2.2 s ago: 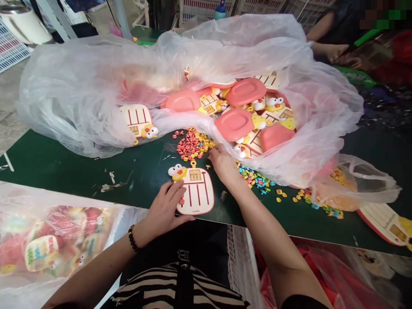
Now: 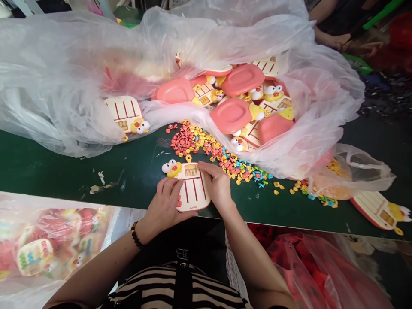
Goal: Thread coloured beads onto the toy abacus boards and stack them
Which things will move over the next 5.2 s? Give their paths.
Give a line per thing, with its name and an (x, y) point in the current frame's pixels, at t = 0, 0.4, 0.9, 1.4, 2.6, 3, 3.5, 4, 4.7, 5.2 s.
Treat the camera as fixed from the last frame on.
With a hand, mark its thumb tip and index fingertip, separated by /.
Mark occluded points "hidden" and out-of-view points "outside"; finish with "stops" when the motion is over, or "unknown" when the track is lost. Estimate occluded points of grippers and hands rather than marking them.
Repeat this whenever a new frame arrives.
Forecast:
yellow bead: hidden hidden hidden hidden hidden hidden (187, 194) (187, 203) stops
yellow bead: hidden hidden hidden hidden hidden hidden hidden hidden (209, 165) (195, 181)
left hand: (197, 211)/(184, 180) (197, 212)/(185, 181) (195, 211)/(185, 181) (197, 212)/(193, 185) (196, 212)/(194, 187) (195, 211)/(193, 188) (196, 211)/(190, 186) (196, 212)/(192, 183) (195, 212)/(194, 189) (196, 213)/(192, 188)
right hand: (204, 170)/(194, 166) (201, 169)/(194, 166) (190, 179)/(182, 181) (215, 161)/(207, 160) (188, 149)/(184, 152) (204, 167)/(197, 165) (203, 175)/(196, 177) (227, 165)/(221, 163) (213, 160)/(209, 163) (204, 173)/(200, 165)

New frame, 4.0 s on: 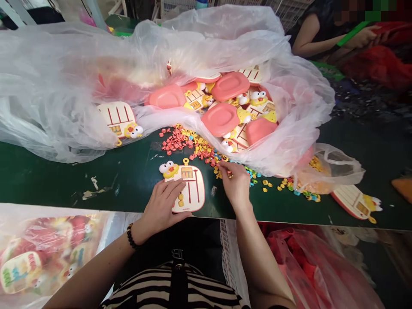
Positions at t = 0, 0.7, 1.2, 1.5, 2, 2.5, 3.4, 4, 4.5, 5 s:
yellow bead: hidden (201, 167) (189, 182) (181, 192) hidden hidden hidden hidden hidden hidden
blue bead: hidden hidden hidden hidden hidden hidden (241, 165) (204, 166) hidden hidden
right hand: (218, 166)/(213, 165) (205, 162)/(201, 164) (197, 175)/(193, 167) (193, 187)/(192, 176) (236, 173)/(231, 167) (239, 166)/(226, 156) (239, 165)/(234, 161) (205, 165)/(202, 162) (197, 176)/(191, 168) (199, 183)/(191, 178)

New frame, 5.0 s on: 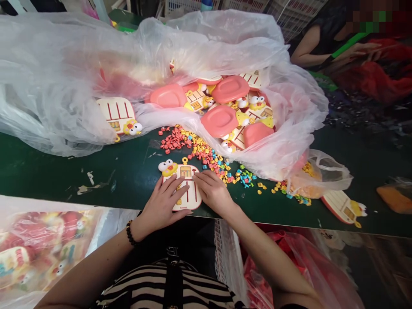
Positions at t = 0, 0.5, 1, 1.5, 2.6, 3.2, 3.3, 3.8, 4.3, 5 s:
blue bead: hidden hidden hidden (195, 178) (195, 183) (195, 186) (196, 188) (197, 199) stops
left hand: (188, 208)/(189, 187) (193, 213)/(190, 183) (192, 210)/(193, 194) (191, 207)/(192, 185) stops
right hand: (196, 182)/(188, 176) (205, 167)/(199, 165) (200, 168)/(195, 165) (207, 181)/(198, 173) (199, 182)/(190, 172) (200, 184)/(189, 176) (203, 185)/(192, 179) (221, 160)/(217, 157) (200, 182)/(190, 176) (196, 184)/(190, 181)

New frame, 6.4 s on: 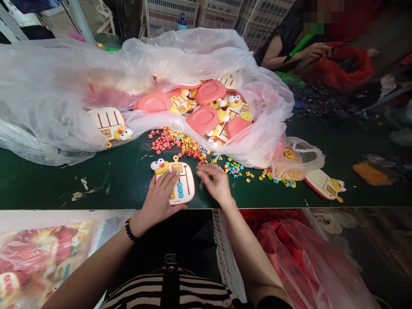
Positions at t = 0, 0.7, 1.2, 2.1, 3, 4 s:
right hand: (197, 169)/(193, 168) (184, 169)/(179, 161) (229, 157)/(226, 155) (206, 157)/(204, 154) (185, 166)/(181, 166) (188, 166)/(180, 168)

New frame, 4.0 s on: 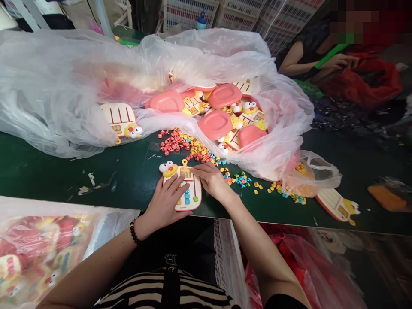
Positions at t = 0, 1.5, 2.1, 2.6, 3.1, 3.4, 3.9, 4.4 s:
green bead: hidden hidden (194, 175) (195, 177) (196, 188) stops
yellow bead: hidden hidden hidden hidden hidden (210, 178) (198, 170) hidden
right hand: (197, 173)/(188, 173) (193, 174)/(186, 156) (237, 174)/(234, 173) (199, 173)/(191, 173) (212, 183)/(208, 183) (211, 178)/(209, 173) (199, 169)/(196, 167) (196, 170)/(191, 168)

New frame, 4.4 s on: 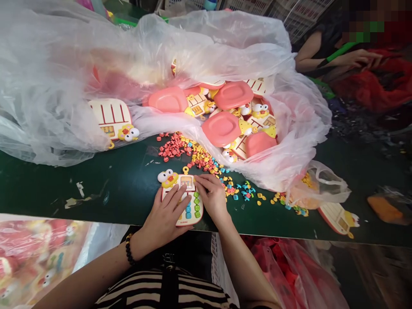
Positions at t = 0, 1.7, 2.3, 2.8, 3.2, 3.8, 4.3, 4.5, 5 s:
cream and pink duck abacus board: (183, 198) (19, 261) stops
cream and pink duck abacus board: (221, 129) (221, 129) (224, 127) (153, 191) (170, 204) (178, 199) (182, 200) (182, 200) (187, 201)
left hand: (191, 222)/(191, 196) (77, 231)/(39, 231) (224, 141)/(227, 124) (135, 199)/(133, 185) (160, 220)/(150, 194) (187, 220)/(189, 202) (189, 221)/(193, 195) (189, 224)/(184, 189) (187, 227)/(186, 198)
right hand: (197, 180)/(191, 177) (208, 210)/(202, 206) (212, 210)/(206, 205) (219, 197)/(216, 193) (206, 180)/(201, 177) (193, 180)/(187, 175) (201, 181)/(193, 175) (204, 166)/(200, 165) (199, 179)/(195, 179)

